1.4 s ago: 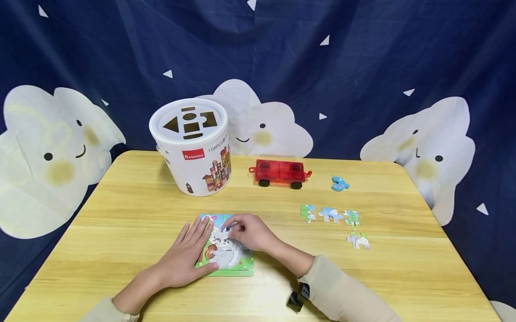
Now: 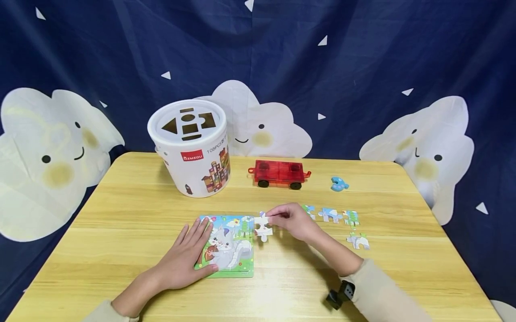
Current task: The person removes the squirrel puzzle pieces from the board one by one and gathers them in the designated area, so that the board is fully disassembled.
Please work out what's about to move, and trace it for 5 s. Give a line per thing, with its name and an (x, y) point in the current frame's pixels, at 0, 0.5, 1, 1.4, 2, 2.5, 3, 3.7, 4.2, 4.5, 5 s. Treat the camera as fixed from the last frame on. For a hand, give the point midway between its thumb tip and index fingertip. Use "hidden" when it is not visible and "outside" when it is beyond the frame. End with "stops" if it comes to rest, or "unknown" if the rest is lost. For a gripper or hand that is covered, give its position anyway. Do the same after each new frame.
gray squirrel head puzzle piece: (263, 227) (302, 231) (329, 238) stops
right hand: (266, 221) (305, 225) (332, 232) (337, 232) (334, 227) (305, 223) (258, 225) (217, 235) (210, 240) stops

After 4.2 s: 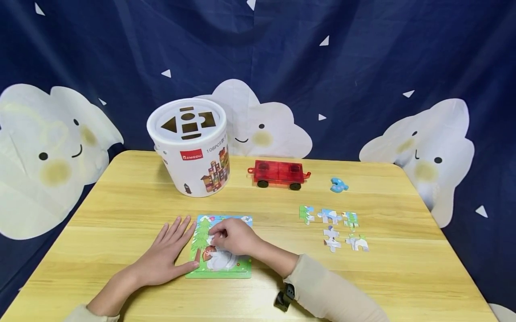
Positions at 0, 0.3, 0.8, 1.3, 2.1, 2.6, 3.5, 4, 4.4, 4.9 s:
tree and squirrel cheek puzzle piece: (204, 239) (203, 238) (204, 239) (205, 238) (206, 237) (221, 233) (296, 228) (309, 233) stops
right hand: (208, 240) (208, 241) (208, 240) (208, 239) (210, 237) (226, 230) (302, 226) (315, 232) (316, 231) (307, 227)

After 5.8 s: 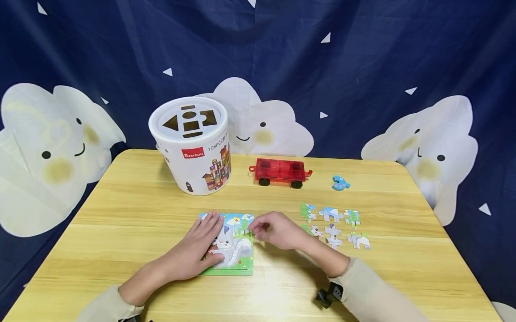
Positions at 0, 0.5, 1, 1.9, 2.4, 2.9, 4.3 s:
tail and grass corner puzzle piece: (243, 259) (243, 259) (242, 259) (241, 260) (241, 260) (235, 276) (256, 254)
right hand: (251, 236) (241, 248) (240, 254) (238, 251) (239, 253) (236, 263) (257, 245)

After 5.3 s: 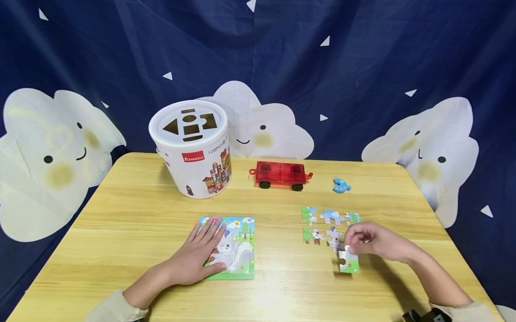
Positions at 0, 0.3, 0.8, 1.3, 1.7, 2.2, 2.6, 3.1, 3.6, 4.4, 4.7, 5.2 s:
tail and grass corner puzzle piece: (349, 261) (366, 267) (372, 271) stops
left hand: (224, 246) (224, 246) (224, 246) (221, 242) (220, 240) (209, 247) (209, 252) stops
right hand: (348, 252) (367, 258) (372, 260) (363, 253) (335, 247) (278, 248) (240, 248) (224, 254) (223, 257) (225, 258) stops

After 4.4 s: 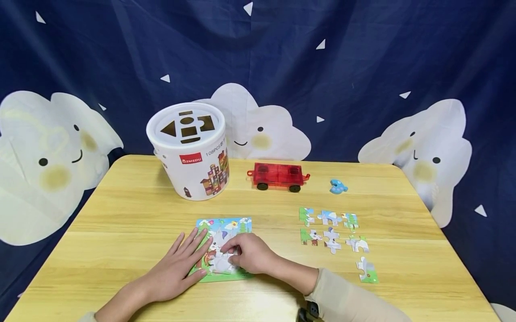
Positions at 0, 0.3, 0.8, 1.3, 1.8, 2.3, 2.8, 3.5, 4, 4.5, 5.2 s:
gray squirrel body puzzle piece: (223, 264) (224, 266) (224, 265) (231, 261) (257, 252) (296, 249) (335, 257) (340, 267) stops
right hand: (223, 259) (222, 262) (222, 262) (229, 255) (254, 245) (293, 242) (332, 250) (338, 262) (329, 251) (301, 248) (243, 246)

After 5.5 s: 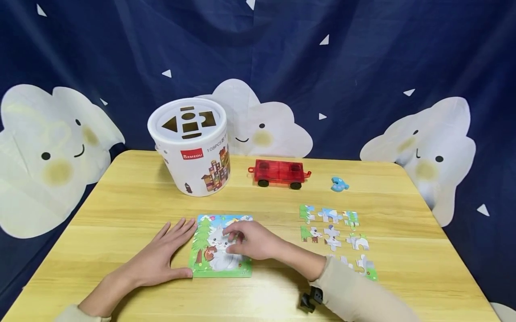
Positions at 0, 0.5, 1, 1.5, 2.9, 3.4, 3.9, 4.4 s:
tree trunk and acorn puzzle piece: (202, 258) (202, 258) (202, 258) (201, 257) (215, 250) (252, 239) (290, 243) (310, 249)
right hand: (222, 244) (208, 255) (206, 254) (203, 255) (218, 240) (254, 231) (291, 234) (313, 241)

